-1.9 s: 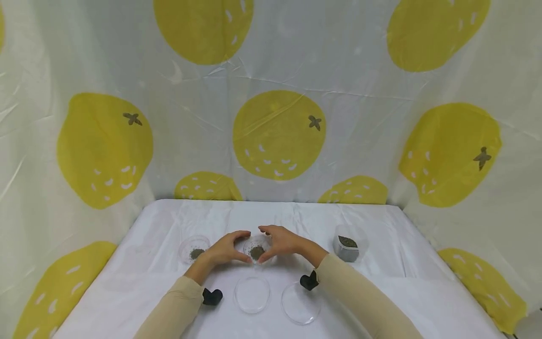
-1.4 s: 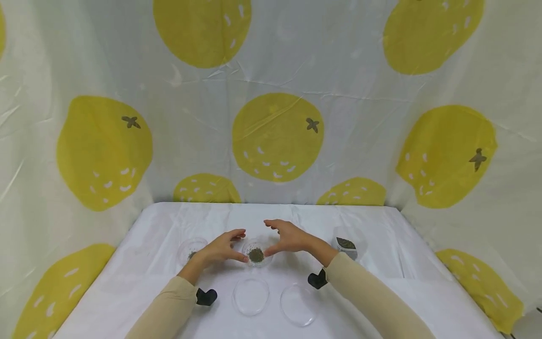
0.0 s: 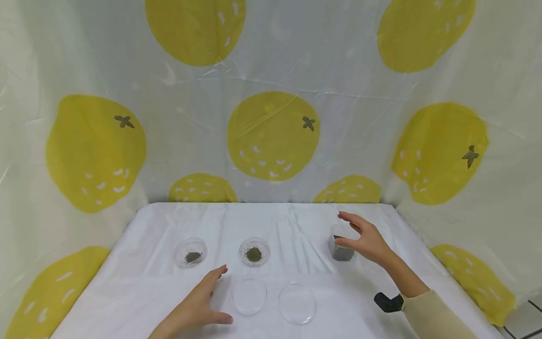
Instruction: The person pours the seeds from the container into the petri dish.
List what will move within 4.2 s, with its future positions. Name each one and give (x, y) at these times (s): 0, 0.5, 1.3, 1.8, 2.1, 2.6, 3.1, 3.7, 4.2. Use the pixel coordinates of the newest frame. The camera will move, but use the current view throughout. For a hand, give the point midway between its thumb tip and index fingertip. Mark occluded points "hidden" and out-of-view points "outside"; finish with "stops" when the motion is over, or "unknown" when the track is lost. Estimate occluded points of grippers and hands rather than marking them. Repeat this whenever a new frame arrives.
clear square seed container: (342, 245) (342, 245) (343, 243) (342, 242) (339, 241) (333, 240) (324, 239) (313, 243) (301, 249)
left hand: (234, 293) (241, 294) (244, 295) stops
right hand: (344, 228) (363, 242) (353, 244) (352, 243) (348, 241) (342, 240) (334, 238) (323, 241) (311, 246)

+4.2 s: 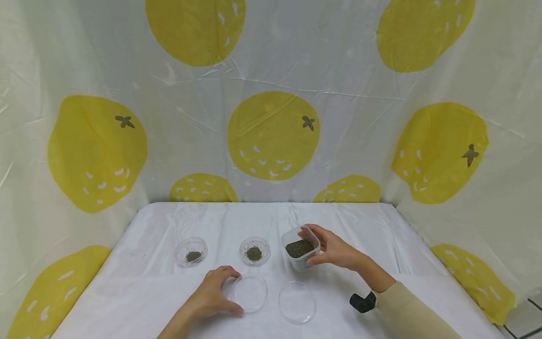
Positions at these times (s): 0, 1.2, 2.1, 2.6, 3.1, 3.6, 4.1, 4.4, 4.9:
clear square seed container: (301, 249) (281, 270) (276, 270) (274, 270) (273, 271) stops
right hand: (311, 245) (285, 263) (278, 266) (274, 265) (272, 265) (269, 264) stops

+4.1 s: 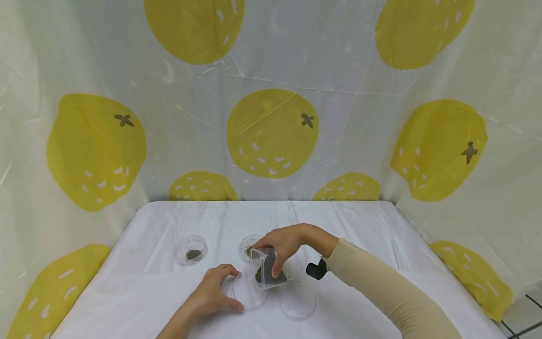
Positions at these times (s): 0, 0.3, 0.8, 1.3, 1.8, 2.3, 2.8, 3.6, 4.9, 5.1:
clear square seed container: (269, 268) (269, 269) (268, 269) (266, 270) (266, 270) (267, 269) (269, 267) (269, 261) (273, 246) (278, 245)
right hand: (267, 263) (266, 264) (265, 264) (263, 265) (263, 265) (265, 264) (272, 262) (277, 256) (284, 242) (289, 241)

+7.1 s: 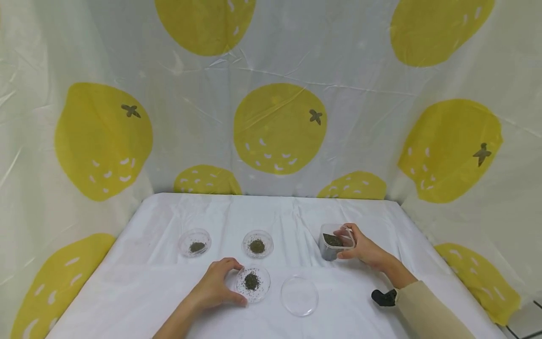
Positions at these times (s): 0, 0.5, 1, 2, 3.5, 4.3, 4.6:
clear petri dish lid: (299, 296) (299, 296) (299, 296) (299, 296) (299, 296) (298, 286) (292, 285)
right hand: (347, 244) (349, 236) (357, 225) (347, 229) (312, 293) (308, 284) (301, 281)

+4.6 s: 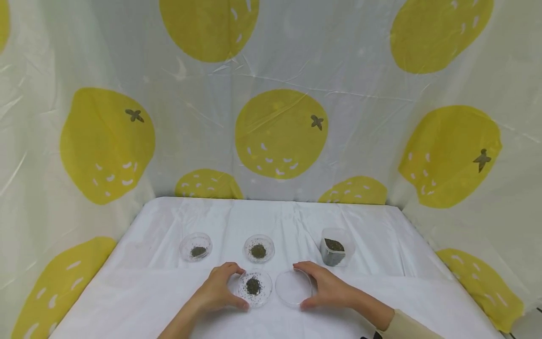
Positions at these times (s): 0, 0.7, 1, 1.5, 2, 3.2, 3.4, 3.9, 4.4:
clear petri dish lid: (294, 289) (290, 285) (288, 282) (281, 277) (266, 279) (256, 283) (255, 284) stops
right hand: (303, 286) (297, 278) (294, 272) (286, 269) (273, 273) (259, 281) (259, 282) (258, 286) (257, 287)

